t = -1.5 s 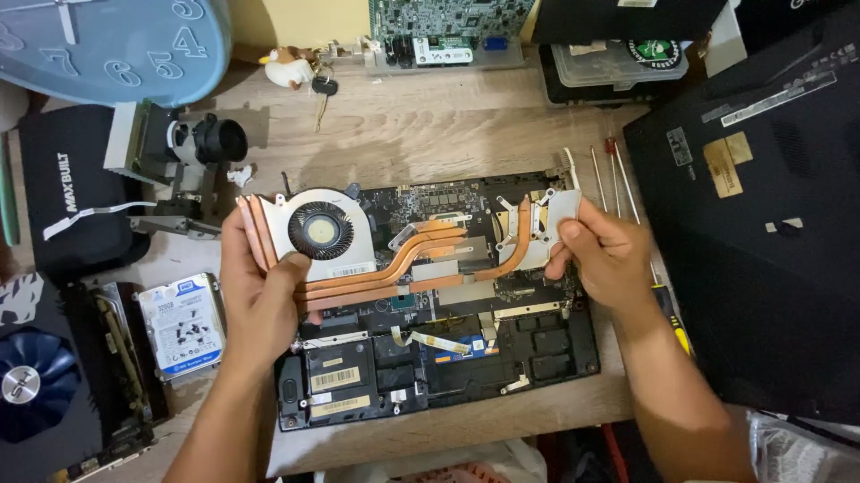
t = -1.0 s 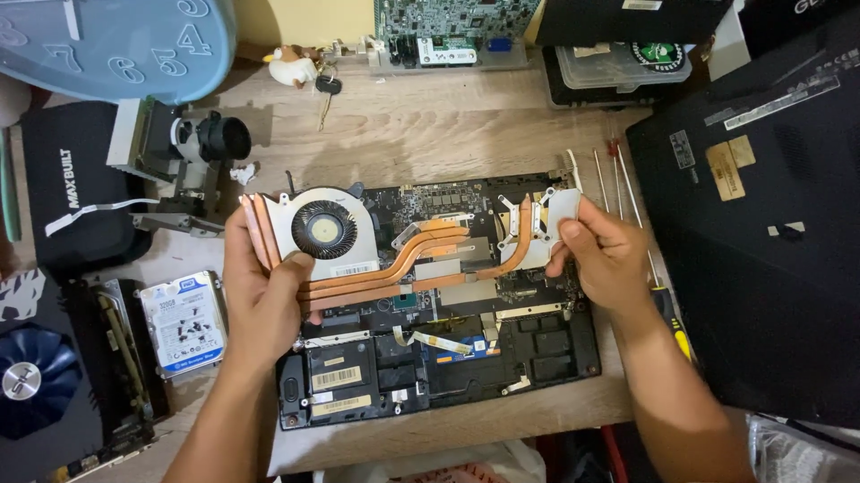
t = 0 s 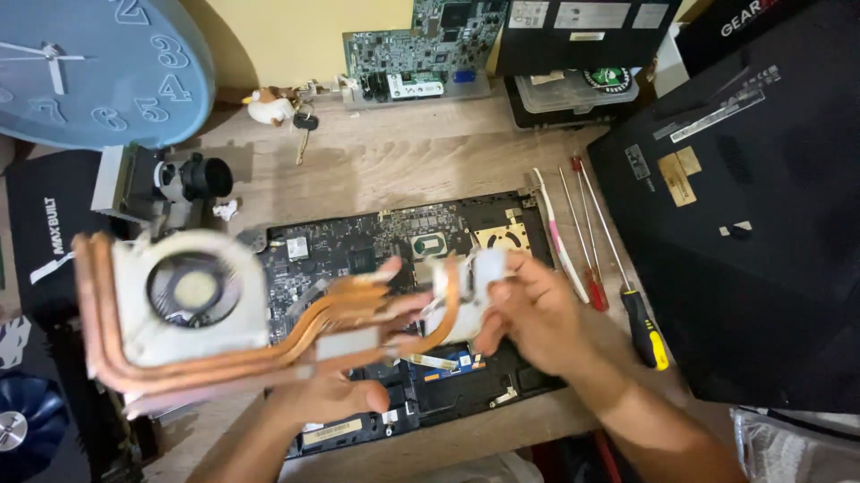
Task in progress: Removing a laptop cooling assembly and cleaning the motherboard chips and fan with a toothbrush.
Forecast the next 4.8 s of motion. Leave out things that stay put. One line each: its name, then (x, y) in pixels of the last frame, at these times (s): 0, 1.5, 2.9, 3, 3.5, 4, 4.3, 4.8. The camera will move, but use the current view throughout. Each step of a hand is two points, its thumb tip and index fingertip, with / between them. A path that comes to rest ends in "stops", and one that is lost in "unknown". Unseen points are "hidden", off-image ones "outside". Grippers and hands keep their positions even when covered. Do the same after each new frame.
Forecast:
laptop cooling assembly with fan and copper heat pipes: (289, 335) (251, 350) (271, 353) (268, 353) (280, 352) (282, 360) (284, 358) (276, 354)
long red-handled screwdriver: (583, 250) (676, 337) (553, 341) (545, 338) (535, 329) (532, 341) (540, 324) (543, 319)
left hand: (394, 390)/(413, 316) (373, 308)/(380, 249) (380, 302)/(381, 254) (377, 299)/(378, 256) (380, 297)/(374, 276) (374, 298)/(373, 284) stops
right hand: (494, 289)/(475, 276) (765, 322)/(743, 337) (618, 397)/(623, 369) (599, 385)/(596, 360) (587, 387)/(602, 357) (589, 405)/(604, 377) (599, 367)/(636, 365) (613, 385)/(649, 360)

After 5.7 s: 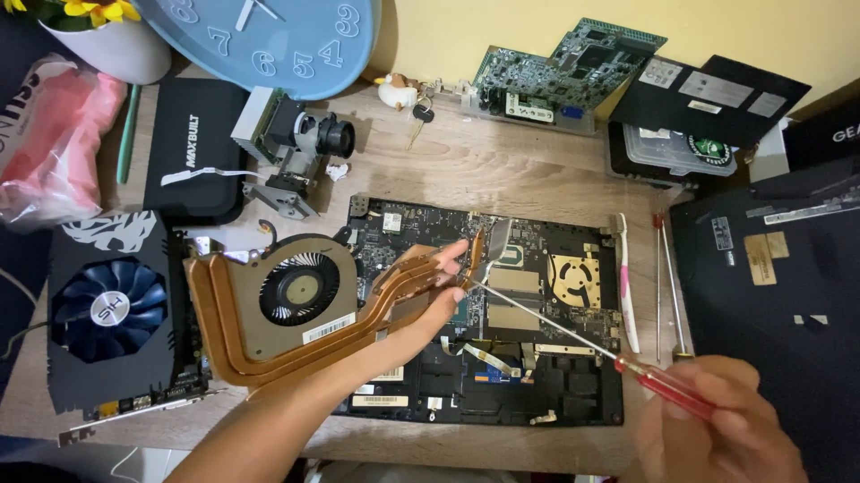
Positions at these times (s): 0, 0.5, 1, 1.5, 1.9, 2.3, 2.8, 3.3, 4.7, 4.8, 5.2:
laptop cooling assembly with fan and copper heat pipes: (357, 317) (354, 314) (357, 313) (355, 316) (356, 317) (356, 319) (355, 318) (358, 320) (343, 309) (339, 308) (351, 271)
long red-handled screwdriver: (605, 353) (603, 349) (600, 344) (597, 344) (599, 346) (601, 348) (605, 351) (603, 352) (663, 314) stops
left hand: (460, 288)/(462, 251) (459, 283)/(462, 244) (460, 279)/(460, 252) (456, 281)/(459, 265) (458, 284)/(462, 265) (457, 284)/(459, 258) (457, 288)/(454, 277) (458, 281)/(462, 254) (461, 293)/(466, 245) (458, 292)/(464, 247) (443, 298)/(456, 252)
right hand: (676, 403)/(723, 417) (663, 396)/(715, 407) (656, 401)/(714, 401) (655, 391)/(676, 399) (656, 411)/(693, 385) (665, 408)/(704, 393) (662, 402)/(706, 405) (653, 399)/(694, 402) (550, 336)/(539, 326) (510, 315)/(504, 306) (613, 306)/(601, 266)

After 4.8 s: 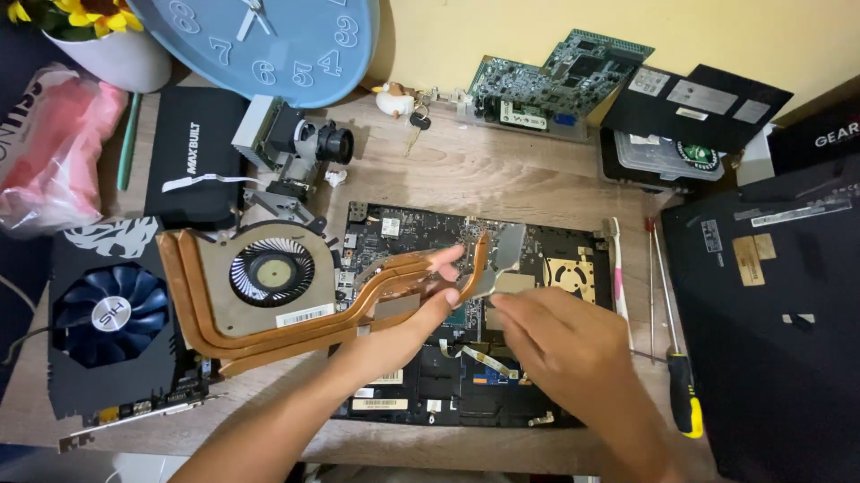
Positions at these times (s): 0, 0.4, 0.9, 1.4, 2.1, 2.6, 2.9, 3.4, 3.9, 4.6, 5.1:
laptop cooling assembly with fan and copper heat pipes: (340, 307) (351, 271) (356, 269) (282, 320) (278, 322) (278, 318) (284, 331) (280, 350) (278, 346) (260, 339) (271, 356)
long red-handled screwdriver: (652, 309) (652, 309) (577, 326) (677, 349) (649, 348) (620, 363) (621, 351) (616, 344) (614, 336) (585, 280) (573, 275)
left hand: (456, 291)/(462, 248) (442, 297)/(454, 253) (468, 334)/(465, 260) (446, 302)/(438, 246) (442, 295)/(431, 237) (440, 289)/(430, 233) (443, 289)/(431, 233) (441, 286)/(428, 233) (436, 280)/(423, 226) (416, 260)/(393, 212) (412, 262)/(392, 215)
right hand: (507, 313)/(501, 304) (607, 302)/(595, 264) (531, 308)/(523, 284) (826, 398)/(777, 353) (741, 406)/(747, 387) (685, 406)/(646, 360) (715, 454)/(707, 377) (684, 418)/(704, 382) (717, 435)/(697, 391) (637, 328)/(628, 284) (619, 336)/(594, 279)

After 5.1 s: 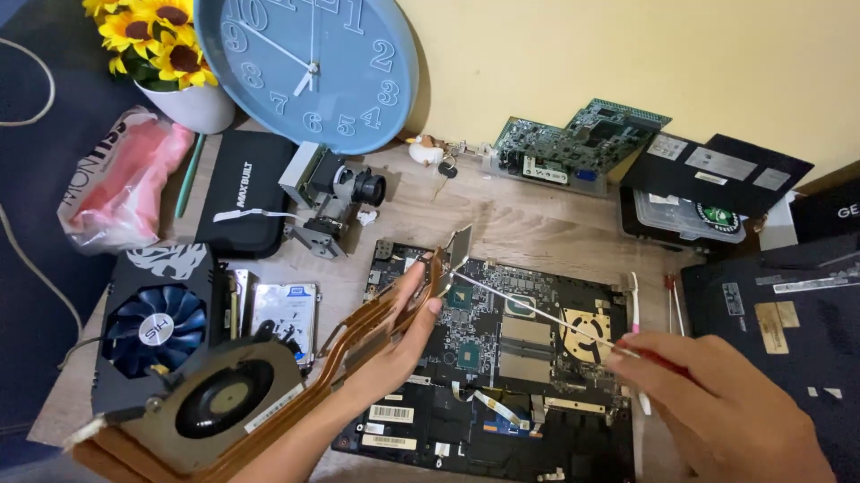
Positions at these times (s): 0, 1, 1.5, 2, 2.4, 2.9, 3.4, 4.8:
laptop cooling assembly with fan and copper heat pipes: (298, 389) (330, 394) (349, 387) (356, 387) (338, 392) (316, 402) (319, 412) (421, 391)
long red-handled screwdriver: (591, 337) (548, 312) (529, 308) (523, 307) (532, 311) (554, 312) (534, 299) (561, 311)
left hand: (437, 309)/(420, 262) (430, 303)/(431, 271) (432, 306)/(431, 266) (440, 310)/(441, 269) (450, 320)/(443, 274) (456, 325)/(449, 272) (466, 332)/(478, 287) (459, 331)/(471, 297)
right hand: (636, 402)/(612, 343) (569, 332)/(564, 313) (541, 328)/(545, 314) (536, 321)/(538, 318) (547, 322)/(553, 321) (565, 329)/(563, 314) (549, 329)/(537, 293) (572, 328)/(565, 308)

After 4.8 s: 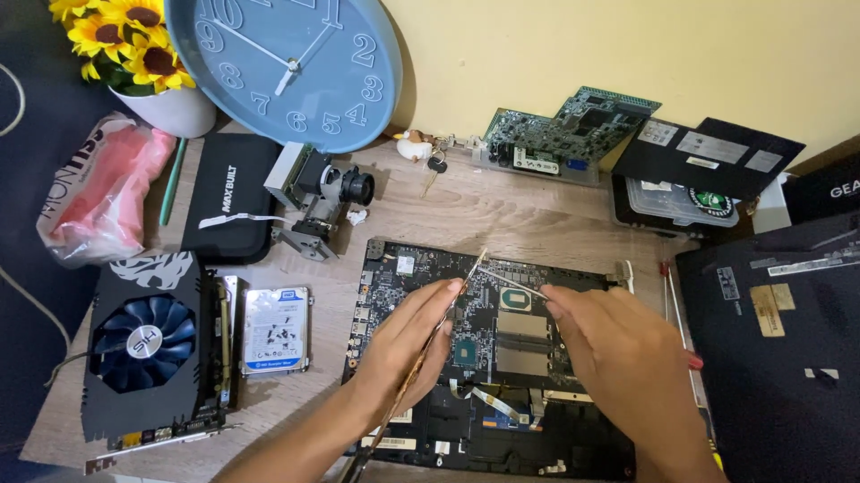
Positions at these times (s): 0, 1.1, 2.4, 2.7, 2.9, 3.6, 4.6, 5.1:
laptop cooling assembly with fan and copper heat pipes: (407, 382) (413, 386) (419, 386) (413, 388) (413, 388) (417, 387) (427, 387) (430, 388)
long red-handled screwdriver: (544, 297) (581, 319) (665, 355) (667, 358) (668, 360) (658, 394) (651, 392) (649, 395)
left hand: (444, 321)/(452, 286) (447, 328)/(462, 293) (463, 351)/(473, 300) (464, 349)/(466, 296) (463, 344)/(467, 295) (456, 337)/(466, 301) (461, 354)/(469, 300) (451, 345)/(471, 300)
right hand: (555, 313)/(548, 293) (539, 307)/(542, 294) (534, 304)/(534, 295) (533, 305)/(533, 298) (533, 306)/(535, 299) (518, 334)/(511, 323) (511, 326)/(510, 323) (508, 327)/(507, 320)

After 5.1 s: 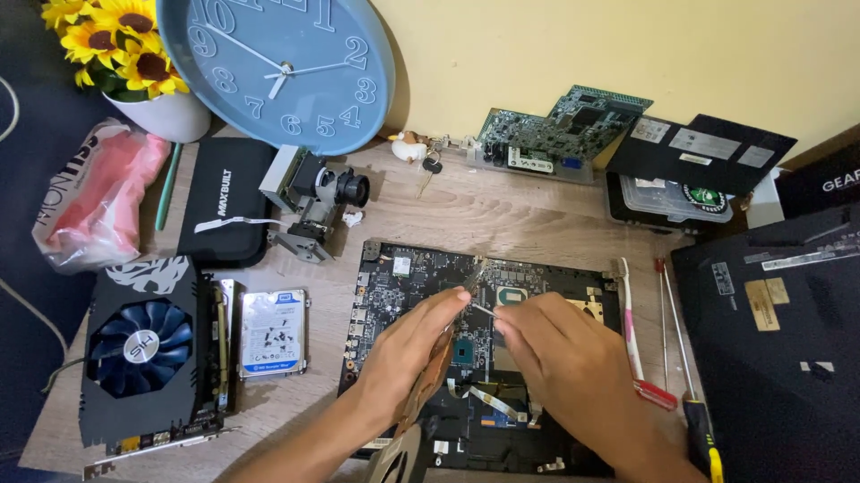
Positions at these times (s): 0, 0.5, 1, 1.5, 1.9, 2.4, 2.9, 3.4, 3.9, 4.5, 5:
laptop cooling assembly with fan and copper heat pipes: (426, 386) (430, 384) (432, 383) (434, 383) (437, 379) (435, 380) (438, 374) (437, 379) (436, 382) (437, 387) (406, 380)
long red-handled screwdriver: (642, 389) (640, 387) (639, 380) (640, 388) (634, 379) (637, 392) (625, 373) (632, 377) (628, 376) (624, 389) (631, 382)
left hand: (448, 344)/(466, 298) (451, 348)/(463, 303) (440, 339)/(464, 304) (444, 341)/(464, 303) (443, 336)/(463, 302) (448, 339)/(463, 301) (448, 336)/(464, 300) (444, 343)/(466, 302) (446, 346)/(467, 305) (447, 343)/(469, 306) (448, 322)/(451, 300)

